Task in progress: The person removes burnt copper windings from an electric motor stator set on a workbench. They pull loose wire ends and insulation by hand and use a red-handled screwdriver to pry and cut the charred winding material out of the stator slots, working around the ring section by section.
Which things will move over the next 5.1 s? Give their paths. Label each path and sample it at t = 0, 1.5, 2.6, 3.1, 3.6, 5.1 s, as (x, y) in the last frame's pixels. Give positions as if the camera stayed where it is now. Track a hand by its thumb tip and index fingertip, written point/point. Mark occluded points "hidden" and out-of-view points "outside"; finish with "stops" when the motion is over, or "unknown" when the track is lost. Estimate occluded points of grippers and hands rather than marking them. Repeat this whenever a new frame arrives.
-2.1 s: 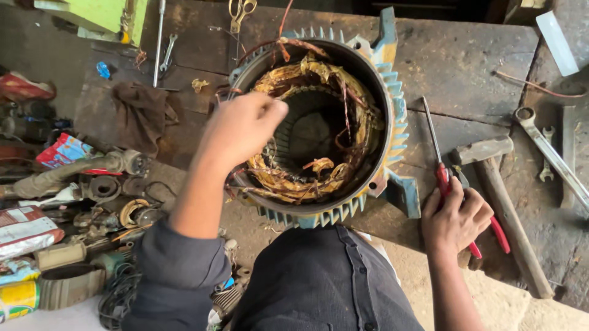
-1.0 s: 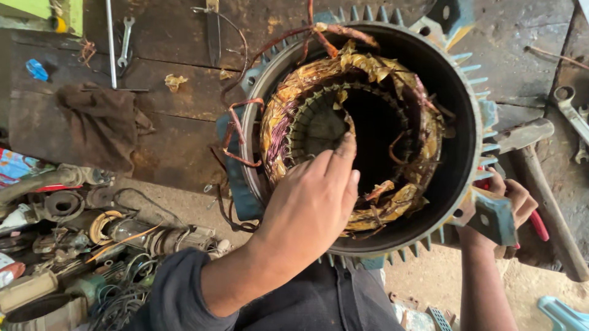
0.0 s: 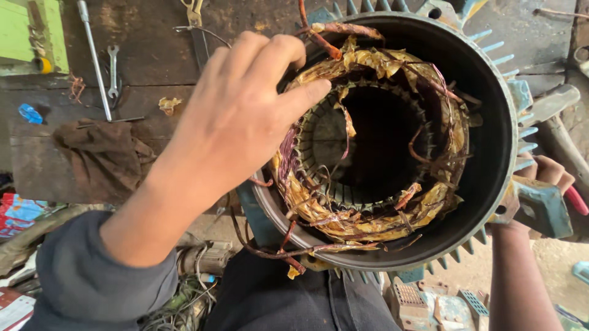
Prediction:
left hand: (295, 104)/(329, 79) (282, 161)/(312, 94) (278, 180)/(302, 144) (261, 216)/(285, 195) (314, 173)/(301, 170) (329, 189)/(323, 153)

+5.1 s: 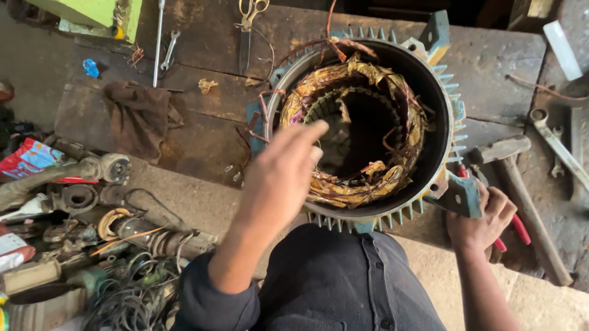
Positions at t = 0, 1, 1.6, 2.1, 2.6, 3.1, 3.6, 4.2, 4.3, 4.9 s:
loose copper wire end with insulation scrap: (344, 114) (344, 102) (339, 104) (342, 104) (329, 112) (318, 98) (318, 101) hidden hidden hidden
left hand: (319, 151)/(321, 123) (322, 122)/(317, 125) (307, 130)/(303, 126) (314, 129)/(308, 127) (308, 131)/(289, 152) (285, 110)/(287, 100) (286, 112)/(282, 101) (338, 103)/(326, 102) (324, 96)/(316, 95) (312, 112)/(304, 114)
right hand: (453, 189)/(473, 175) (467, 194)/(472, 179) (464, 195)/(474, 182) stops

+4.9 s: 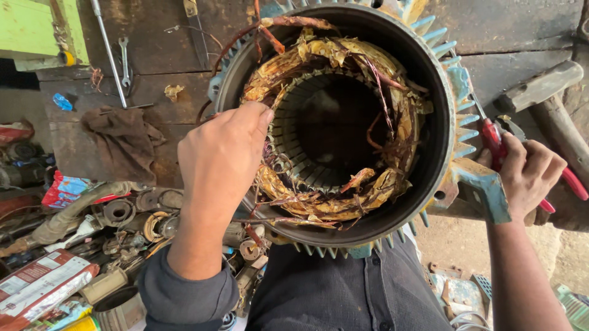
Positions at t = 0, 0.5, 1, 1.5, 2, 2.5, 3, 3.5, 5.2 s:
loose copper wire end with tan insulation wrap: hidden hidden hidden (274, 117) (283, 152) (288, 146) (330, 152) (292, 144) (292, 144)
left hand: (269, 113)/(261, 116) (266, 104)/(248, 118) (266, 104)/(249, 117) (272, 151)/(270, 148) (265, 69)/(251, 65) (304, 180)/(286, 181) (346, 138)/(329, 135) (231, 159)/(225, 141) (268, 178)/(264, 157)
right hand: (494, 150)/(507, 133) (493, 151)/(506, 134) (493, 150)/(505, 134) (495, 151)/(504, 134) (488, 146)/(502, 128) (479, 146)/(500, 124) (484, 145)/(500, 125) (496, 148)/(502, 132) unknown

